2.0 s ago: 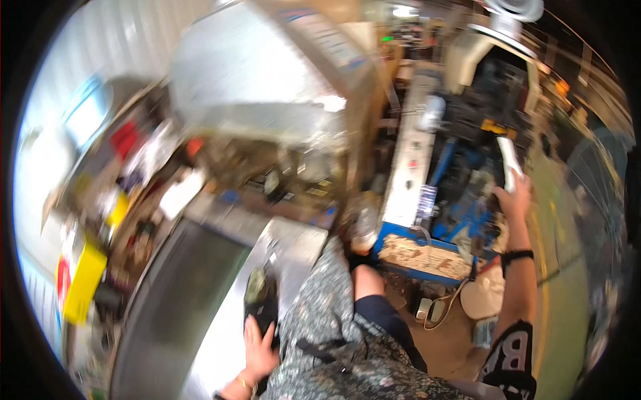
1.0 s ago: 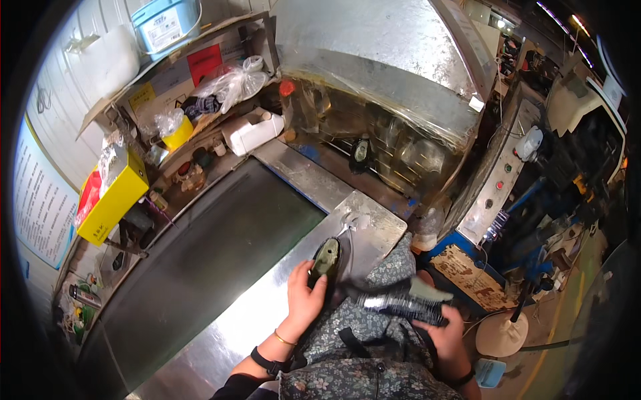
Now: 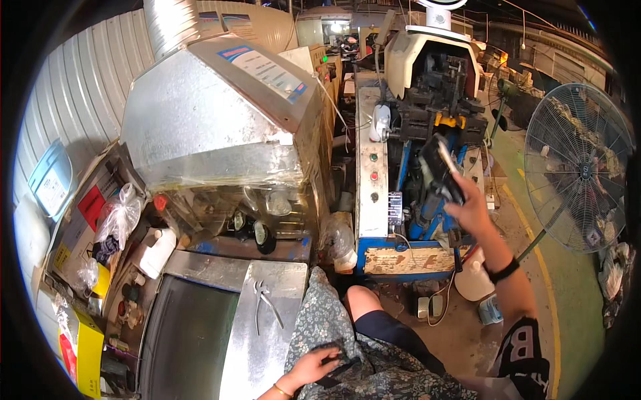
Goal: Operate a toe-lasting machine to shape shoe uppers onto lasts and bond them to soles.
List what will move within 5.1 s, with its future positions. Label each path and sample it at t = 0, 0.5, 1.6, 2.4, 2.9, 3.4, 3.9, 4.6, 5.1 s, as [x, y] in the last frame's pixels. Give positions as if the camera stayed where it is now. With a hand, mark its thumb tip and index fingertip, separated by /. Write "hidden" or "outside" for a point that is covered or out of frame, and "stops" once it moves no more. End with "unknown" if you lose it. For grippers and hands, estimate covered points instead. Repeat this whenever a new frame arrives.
black shoe on a green last with white insole: [442, 173] [455, 150] [448, 135] [452, 132] [451, 131] [451, 129] [451, 128] [461, 149] [308, 315]
left hand: [338, 363]/[340, 350] [331, 350]/[333, 343] [324, 340]/[330, 337] [324, 340]/[328, 335] [323, 340]/[327, 335] [324, 339]/[329, 335] [325, 339]/[330, 334] [328, 341]/[334, 336] [271, 307]/[290, 298]
right hand: [450, 209]/[455, 176] [460, 177]/[459, 152] [449, 155]/[450, 132] [453, 151]/[452, 126] [451, 142]/[451, 119] [450, 142]/[451, 121] [450, 142]/[451, 121] [461, 181]/[462, 153] [336, 351]/[329, 306]

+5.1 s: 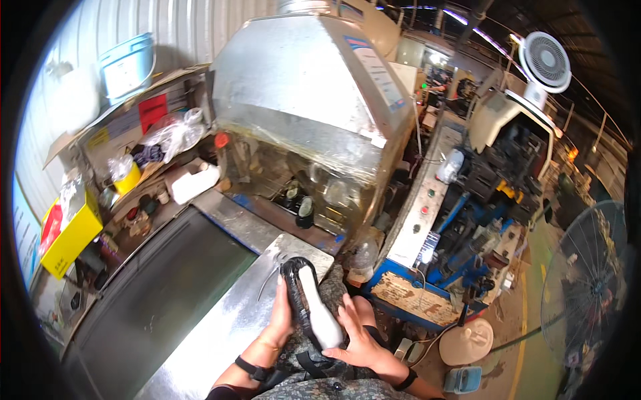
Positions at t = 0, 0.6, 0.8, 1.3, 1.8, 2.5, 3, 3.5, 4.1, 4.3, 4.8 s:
black shoe on a green last with white insole: [311, 304] [347, 359] [350, 289] [336, 224] stops
left hand: [287, 281]/[307, 280] [324, 337]/[327, 313] [281, 312]/[275, 294] [282, 314]/[275, 296] [316, 325]/[316, 307] [349, 349]/[352, 343] [349, 339]/[348, 332] [357, 343]/[358, 334] stops
right hand: [330, 346]/[348, 302] [387, 345]/[377, 339] [378, 290]/[373, 282] [323, 333]/[319, 320] [451, 291]/[454, 287] [456, 296]/[473, 295] stops

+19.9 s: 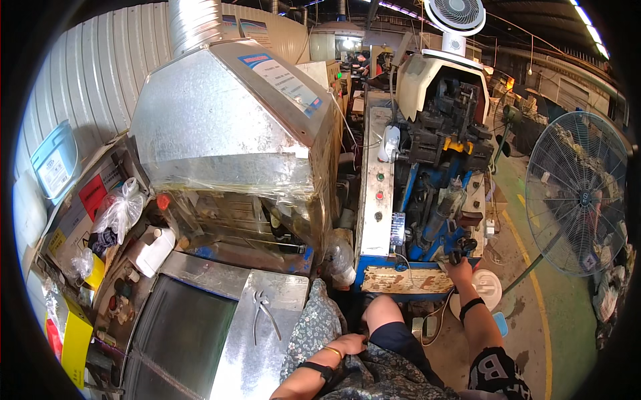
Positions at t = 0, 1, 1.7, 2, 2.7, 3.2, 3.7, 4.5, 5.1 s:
black shoe on a last with white insole: hidden hidden outside outside [328, 339] [328, 338] [333, 351] [340, 356] [335, 348]
left hand: [367, 348]/[365, 340] [368, 344]/[368, 343] outside outside [329, 396]/[342, 390] [303, 300]/[312, 303] [326, 332]/[313, 316] [323, 333]/[313, 317] [302, 319]/[311, 309]
right hand: [445, 265]/[459, 261] [456, 261]/[462, 256] [447, 263]/[455, 251] [453, 266]/[463, 260] [310, 293]/[309, 298] [310, 326]/[311, 313] [341, 349]/[341, 342] [344, 337]/[338, 347] [336, 340]/[336, 323]

